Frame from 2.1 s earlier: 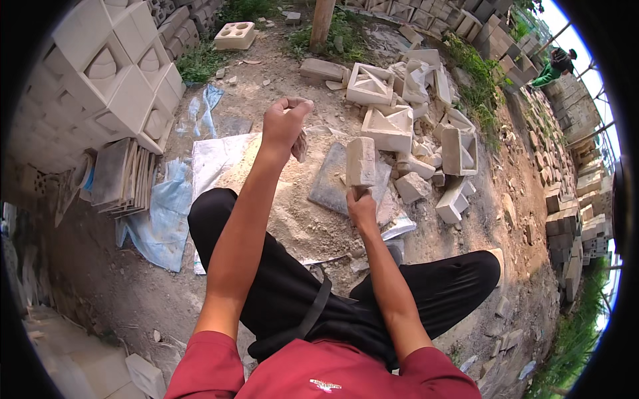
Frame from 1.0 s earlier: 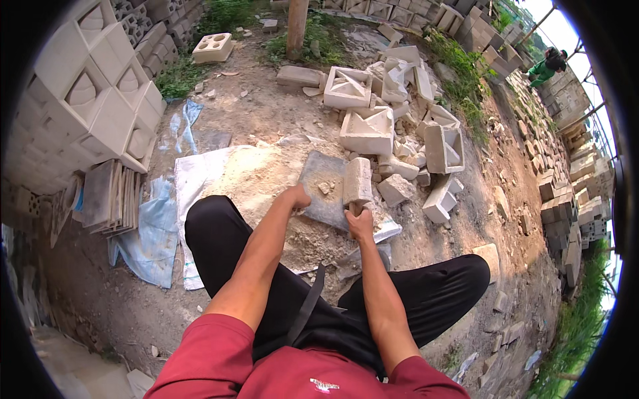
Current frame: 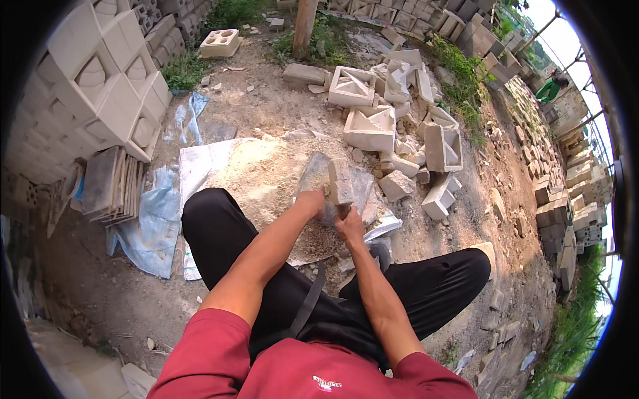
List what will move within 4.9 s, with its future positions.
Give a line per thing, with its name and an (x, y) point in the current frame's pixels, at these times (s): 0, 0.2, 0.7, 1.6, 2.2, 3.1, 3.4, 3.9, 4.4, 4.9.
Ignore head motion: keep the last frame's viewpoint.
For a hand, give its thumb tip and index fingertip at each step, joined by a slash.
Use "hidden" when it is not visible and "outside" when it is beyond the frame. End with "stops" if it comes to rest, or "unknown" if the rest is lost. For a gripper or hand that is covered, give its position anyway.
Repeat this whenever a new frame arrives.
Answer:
wooden mallet: (341, 187) (338, 176) (342, 180) (340, 186) (344, 177) (333, 174) (332, 182) (333, 176) (332, 183) (338, 184)
broken concrete fragment: hidden hidden hidden hidden hidden hidden (297, 151) (258, 139) (262, 139) (269, 138)
left hand: (316, 211)/(320, 186) (314, 214)/(317, 189) (316, 217)/(317, 194) (316, 215)/(320, 193) (316, 216)/(318, 198) (309, 193)/(302, 171) (315, 116)/(301, 100) (268, 90)/(261, 85) (272, 90)/(265, 87) (280, 91)/(271, 86)
right hand: (337, 214)/(348, 210) (335, 205)/(346, 201) (336, 207)/(348, 203) (338, 213)/(349, 207) (340, 205)/(351, 200) (327, 203)/(340, 200) (331, 209)/(344, 204) (328, 207)/(340, 204) (329, 208)/(340, 203) (334, 211)/(344, 206)

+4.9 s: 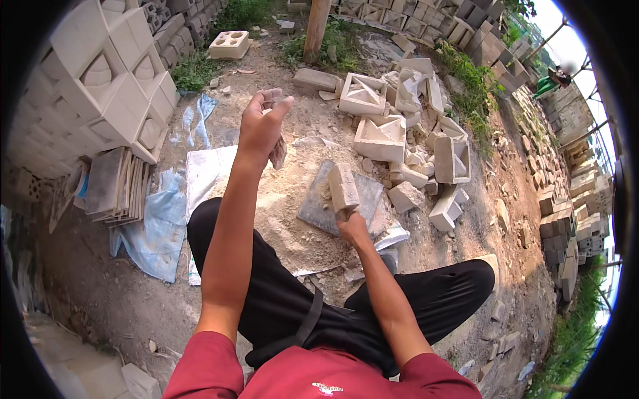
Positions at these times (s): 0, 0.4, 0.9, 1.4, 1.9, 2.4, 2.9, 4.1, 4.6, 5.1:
wooden mallet: (343, 193) (335, 193) (335, 188) (338, 177) (353, 177) (340, 195) (342, 185) (346, 185) (359, 185) (343, 186)
broken concrete fragment: (278, 149) (271, 151) (268, 153) (267, 151) (306, 177) hidden hidden (265, 198) (236, 135) hidden
left hand: (290, 100)/(280, 94) (282, 100)/(271, 93) (279, 100)/(269, 93) (277, 99)/(267, 93) (315, 153)/(314, 152) (308, 213)/(304, 206) (308, 211)/(303, 205) (305, 164)/(294, 151) (409, 65)/(369, 52) (286, 63)/(275, 57)
right hand: (339, 220)/(349, 215) (335, 220)/(347, 216) (335, 216)/(348, 208) (333, 209)/(345, 206) (347, 206)/(358, 204) (336, 221)/(347, 221) (358, 210)/(363, 197) (372, 187)/(370, 180) (345, 205)/(352, 207) (329, 220)/(331, 225)

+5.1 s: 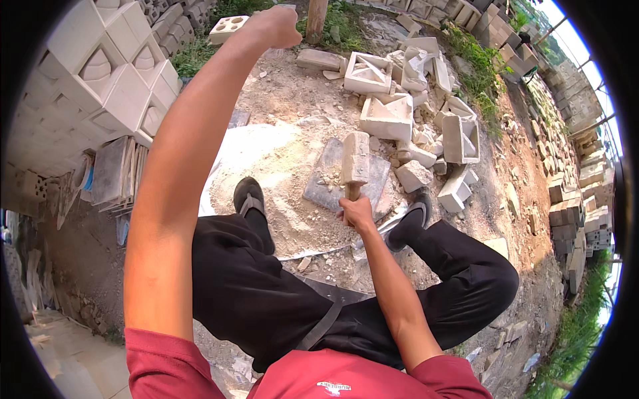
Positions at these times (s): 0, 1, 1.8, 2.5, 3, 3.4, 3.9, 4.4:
wooden mallet: (355, 165) (350, 173) (340, 176) (338, 175) (337, 168) (346, 168) stops
left hand: (293, 39)/(281, 34) (283, 150)/(283, 147) (283, 167)/(283, 165) (271, 171)/(273, 164) (282, 163)/(283, 160) (282, 184)/(282, 183) (288, 187)/(288, 182) (287, 194)/(288, 185)
right hand: (341, 199)/(343, 204) (341, 205)/(346, 208) (338, 209)/(345, 210) (329, 205)/(337, 206) (329, 201)/(338, 202) (335, 201)/(342, 206) (342, 203)/(348, 210) (338, 198)/(342, 206)

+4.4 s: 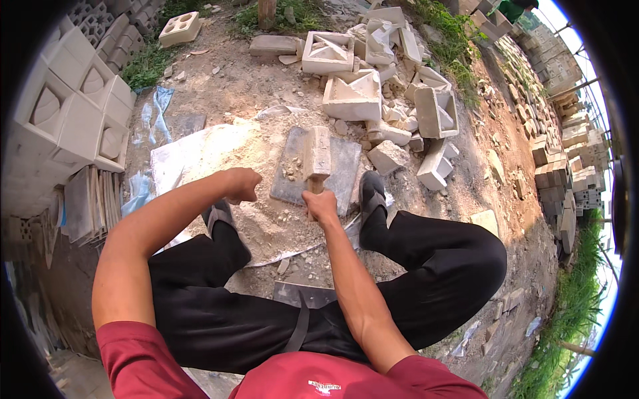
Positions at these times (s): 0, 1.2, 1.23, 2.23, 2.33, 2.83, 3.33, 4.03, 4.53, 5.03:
wooden mallet: (316, 159) (388, 182) (388, 184) (339, 168) (333, 167) (321, 161) (322, 165) (318, 157) (323, 159) (331, 170)
square grey tile: (316, 171) (332, 177) (333, 179) (326, 174) stops
left hand: (251, 198)/(251, 187) (299, 204)/(293, 181) (299, 204)/(294, 181) (292, 213)/(289, 204) (296, 211)/(291, 207) (284, 203)/(289, 195) (293, 195)/(288, 198) (292, 196)/(286, 201) (290, 200)/(292, 196) (291, 198)/(292, 193)
right hand: (307, 193)/(313, 200) (363, 200)/(362, 201) (363, 201)/(362, 202) (330, 200)/(335, 202) (324, 199)/(334, 198) (314, 192)/(327, 192) (316, 194)/(328, 195) (313, 191)/(327, 188) (317, 194)/(329, 193) (325, 196)/(336, 194)

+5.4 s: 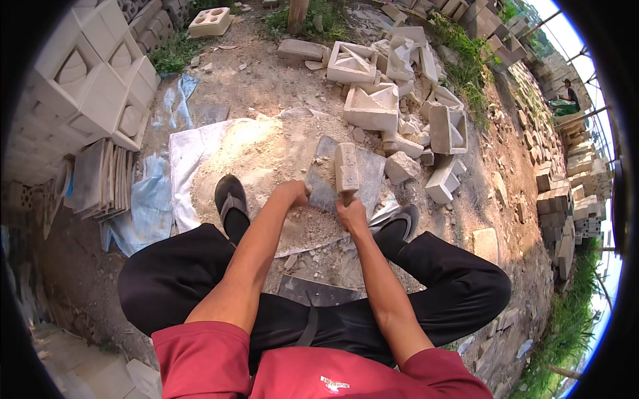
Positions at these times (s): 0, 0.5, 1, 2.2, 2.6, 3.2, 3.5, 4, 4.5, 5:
wooden mallet: (346, 173) (344, 171) (346, 158) (329, 161) (336, 161) (343, 154) (339, 151) (329, 150) (323, 160) (342, 163)
right hand: (337, 196)/(346, 200) (338, 196)/(348, 201) (335, 186)/(344, 191) (325, 190)/(336, 192) (332, 190)/(342, 195) (335, 191)/(342, 192) (332, 187)/(340, 191) (325, 190)/(334, 188) (322, 192)/(332, 187) (338, 193)/(346, 196)

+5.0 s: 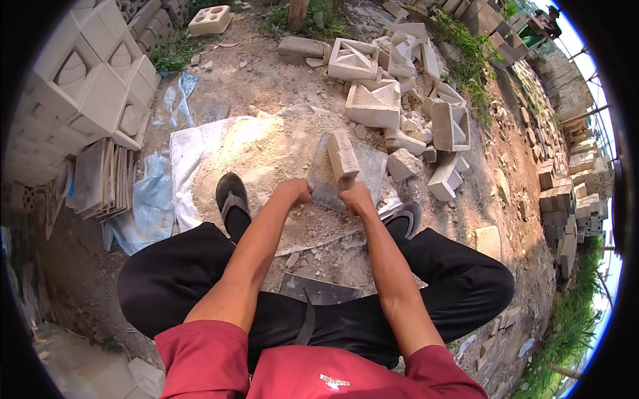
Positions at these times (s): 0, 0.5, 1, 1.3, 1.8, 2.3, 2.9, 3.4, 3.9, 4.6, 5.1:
wooden mallet: (343, 160) (350, 151) (341, 144) (334, 154) (368, 154) (375, 144) (354, 98) (353, 114) (374, 137) (358, 157) (361, 163)
square grey tile: (345, 175) (345, 175) (345, 175) (345, 175) (345, 175) (339, 177) (328, 164) (332, 162) (343, 167) (335, 174) (344, 177)
broken concrete fragment: hidden hidden hidden hidden hidden hidden hidden hidden hidden (291, 197) (328, 170)
left hand: (304, 199)/(303, 196) (306, 197)/(300, 196) (302, 199)/(299, 197) (305, 199)/(304, 196) (306, 204)/(305, 199) (293, 218)/(305, 187) (293, 215)/(303, 182) (292, 216)/(306, 184) (292, 214)/(308, 188) (308, 179)/(304, 177) (335, 157)/(325, 161)
right hand: (340, 190)/(347, 193) (347, 185)/(354, 190) (335, 184)/(342, 187) (334, 190)/(340, 191) (360, 188)/(366, 188) (366, 170)/(373, 173) (343, 144)/(350, 140) (353, 157)/(363, 147) (370, 173)/(375, 166) (354, 190)/(366, 183) (357, 195)/(368, 183)

